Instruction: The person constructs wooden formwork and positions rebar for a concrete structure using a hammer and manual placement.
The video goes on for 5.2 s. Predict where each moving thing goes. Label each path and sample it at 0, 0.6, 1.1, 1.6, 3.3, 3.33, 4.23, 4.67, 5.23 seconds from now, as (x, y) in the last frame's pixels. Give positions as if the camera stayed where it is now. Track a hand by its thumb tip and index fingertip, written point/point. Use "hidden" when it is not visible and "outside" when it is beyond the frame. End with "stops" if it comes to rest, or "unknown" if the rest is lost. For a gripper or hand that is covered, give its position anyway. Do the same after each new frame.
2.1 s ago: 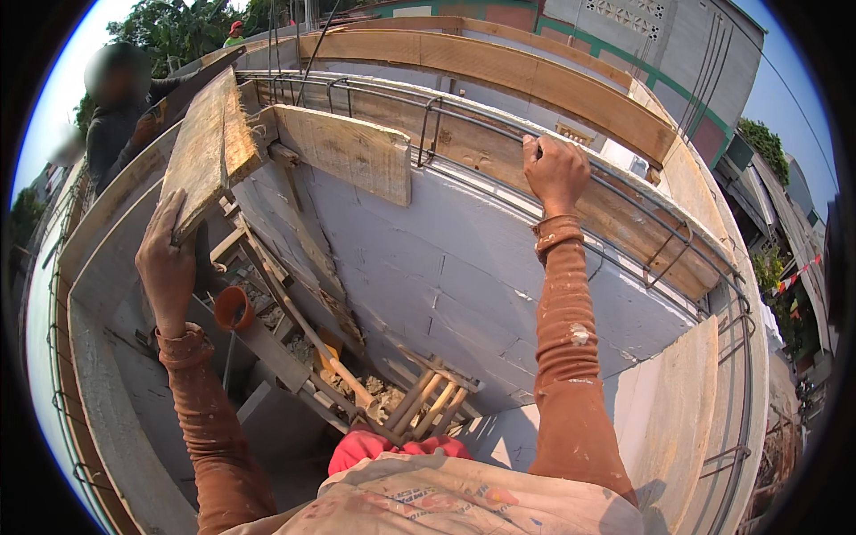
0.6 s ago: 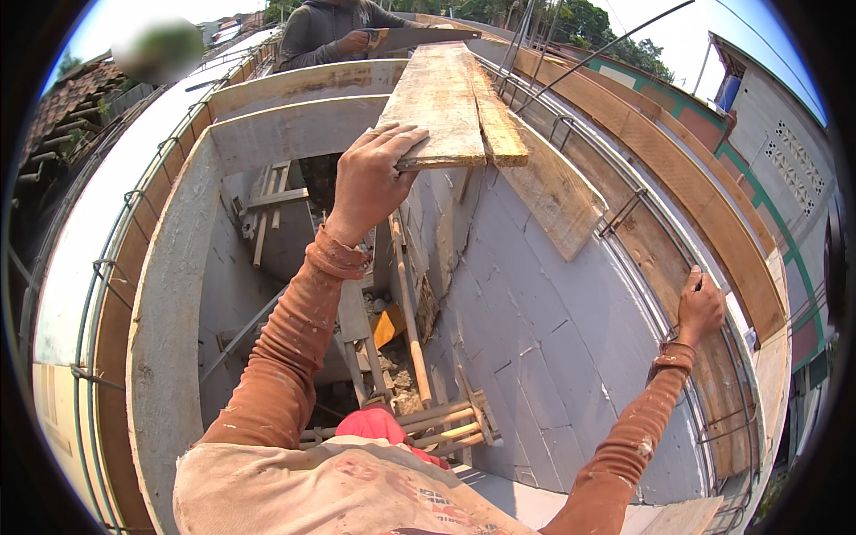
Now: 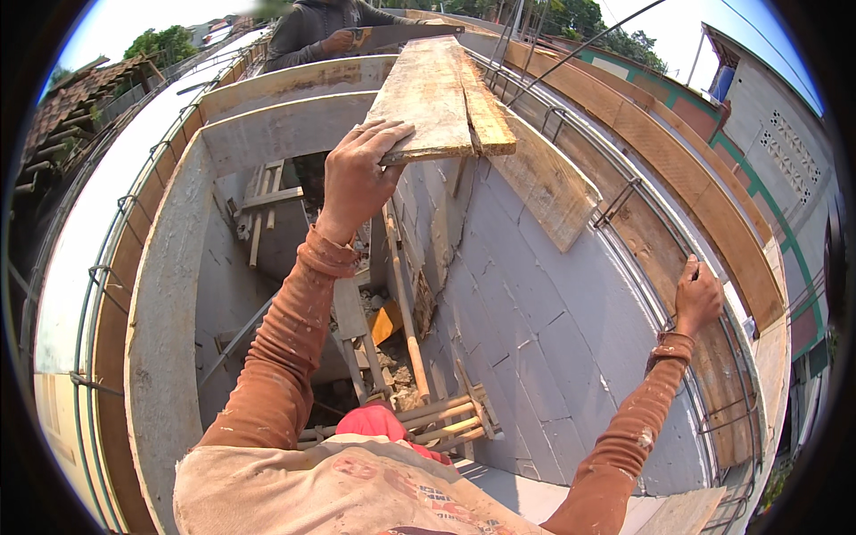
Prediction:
left hand: (403, 154)/(409, 124) (394, 158)/(402, 129) (395, 160)/(401, 131) (398, 157)/(405, 133) (405, 161)/(412, 141) (404, 161)/(412, 140) (400, 159)/(407, 135) stops

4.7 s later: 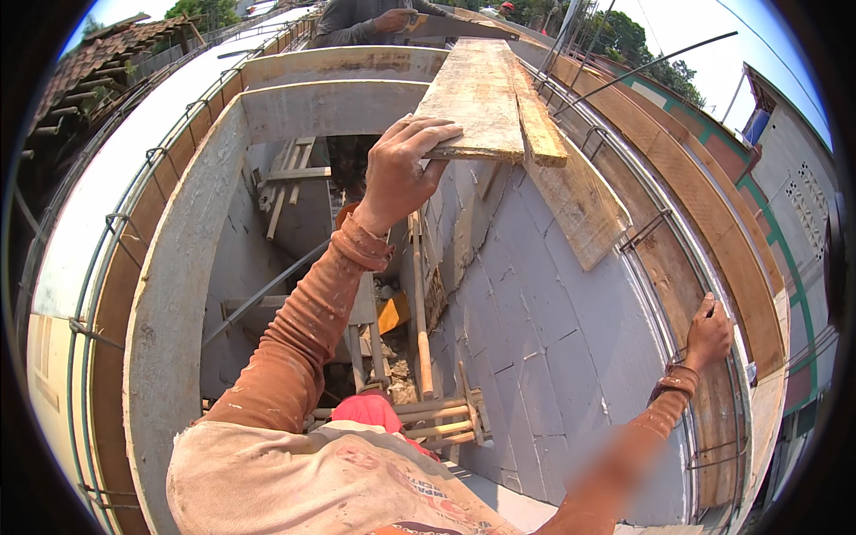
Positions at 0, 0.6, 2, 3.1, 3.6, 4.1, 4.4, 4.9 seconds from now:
left hand: (448, 153)/(459, 128) (445, 153)/(458, 127) (427, 148)/(441, 126) (408, 140)/(422, 118) (408, 140)/(422, 116) (403, 136)/(413, 112) stops

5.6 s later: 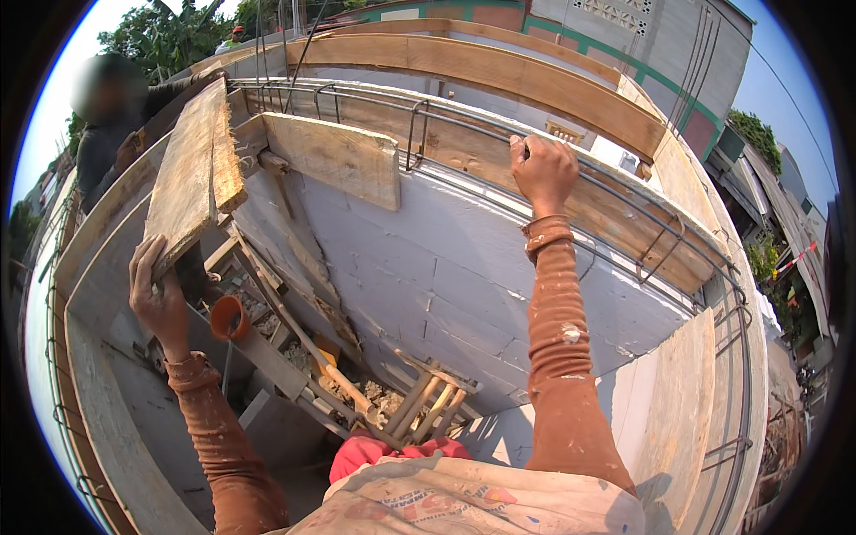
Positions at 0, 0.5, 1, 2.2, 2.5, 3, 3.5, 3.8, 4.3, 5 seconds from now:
long split wooden plank: (194, 154) (196, 159) (197, 159) (190, 151) (184, 156) (175, 158) (191, 153) (191, 156) stops
left hand: (160, 265)/(159, 239) (160, 264)/(160, 239) (162, 266)/(161, 244) (156, 265)/(149, 241) (155, 266)/(145, 241) (159, 264)/(144, 243) (168, 247)/(159, 214) (181, 249)/(167, 217) (59, 320)/(58, 339) (135, 241)/(168, 226)
right hand: (516, 139)/(528, 152) (516, 138)/(529, 151) (515, 139)/(526, 152) (512, 139)/(523, 152) (514, 140)/(525, 153) (517, 139)/(528, 149) (572, 86)/(593, 77) (517, 104)/(519, 102) (494, 135)/(506, 122) (495, 136)/(505, 126)

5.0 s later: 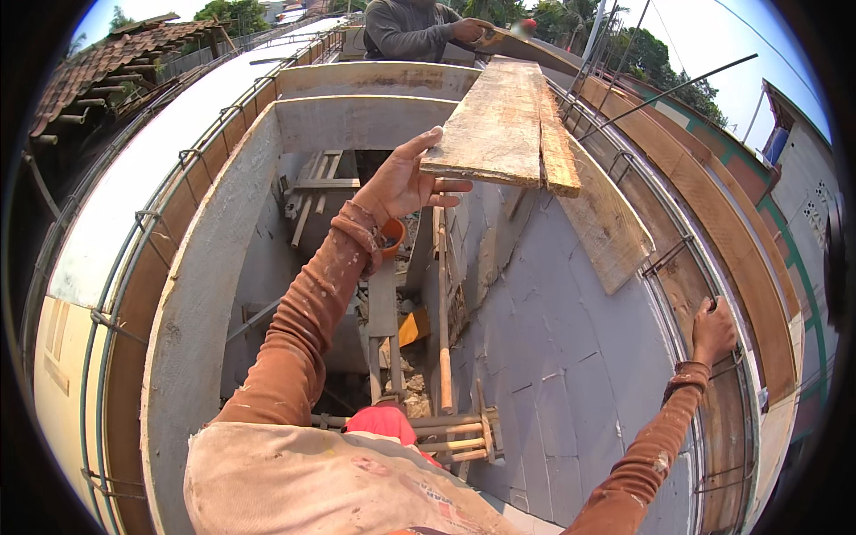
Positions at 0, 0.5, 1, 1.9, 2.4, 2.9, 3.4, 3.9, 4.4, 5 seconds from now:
long split wooden plank: (508, 115) (510, 112) (510, 110) (508, 113) (501, 108) (490, 104) (497, 114) (497, 114) (500, 117) (498, 110)
left hand: (434, 129)/(465, 147) (441, 140)/(464, 142) (441, 142)/(464, 143) (432, 139)/(461, 142) (419, 137)/(440, 135) (410, 133)/(439, 131) (417, 131)/(446, 138) (419, 133)/(447, 140) (421, 134)/(450, 142) (412, 136)/(441, 137)

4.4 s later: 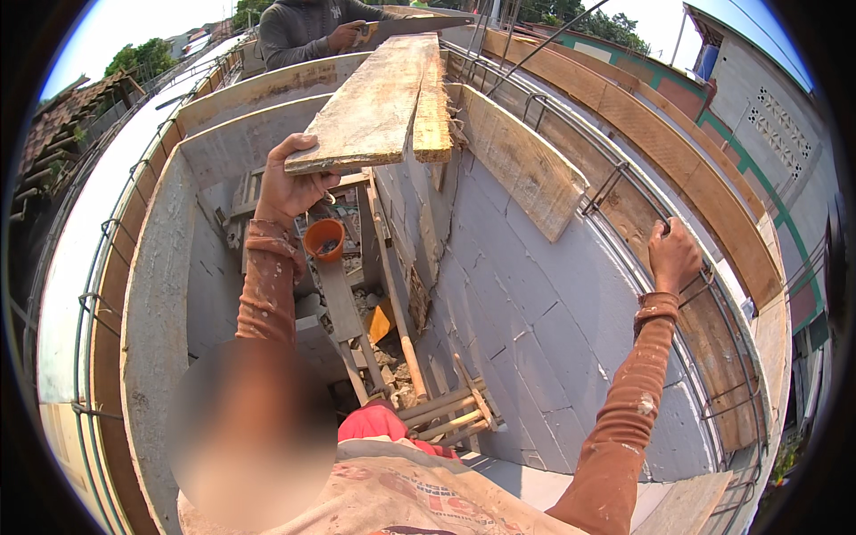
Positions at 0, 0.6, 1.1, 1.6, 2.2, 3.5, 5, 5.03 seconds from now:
long split wooden plank: (388, 94) (385, 87) (368, 83) (377, 60) (388, 83) (392, 103) (420, 125) (422, 125)
left hand: (304, 136)/(337, 135) (298, 141)/(327, 133) (287, 134)/(304, 130) (273, 129)/(304, 96) (296, 125)/(311, 118) (306, 147)/(335, 144) (414, 226)/(416, 222) (416, 226)/(417, 223)
right hand: (664, 226)/(671, 225) (663, 225)/(671, 225) (664, 225)/(672, 224) (651, 219)/(655, 224) (649, 217)/(653, 219) (661, 229)/(669, 232) stops

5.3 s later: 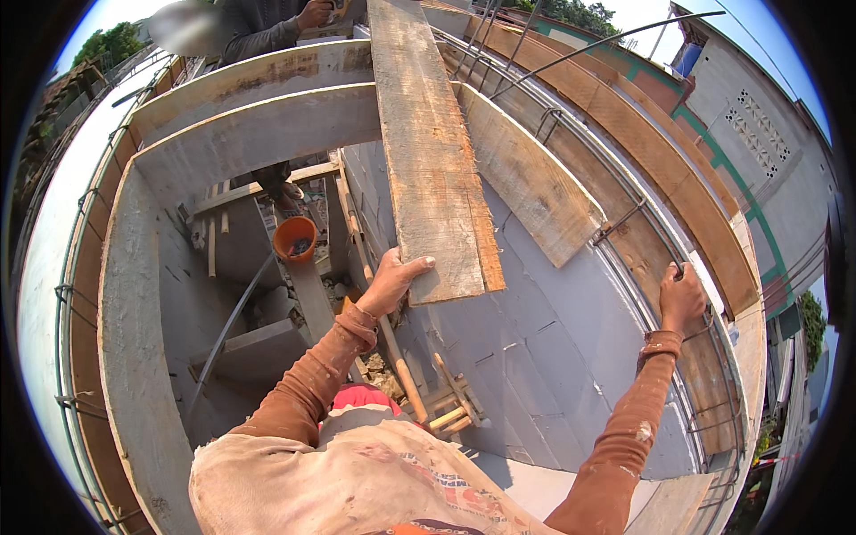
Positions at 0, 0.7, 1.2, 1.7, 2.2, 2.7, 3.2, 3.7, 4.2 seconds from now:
long split wooden plank: (428, 140) (434, 157) (432, 140) (434, 143) (435, 143) (421, 144) (397, 137) (591, 116) (338, 165)
left hand: (428, 258)/(426, 251) (437, 261)/(437, 254) (443, 263)/(444, 255) (449, 261)/(450, 253) (448, 258)/(450, 248) (403, 241)/(413, 231) (332, 194)/(355, 184) (388, 94)/(413, 88) (233, 239)/(255, 229)
right hand: (675, 266)/(683, 267) (678, 269)/(688, 269) (679, 270)/(686, 274) (678, 269)/(686, 273) (677, 268)/(686, 271) (678, 268)/(687, 270) (678, 266)/(685, 268) (676, 261)/(684, 262) (606, 236)/(619, 226)

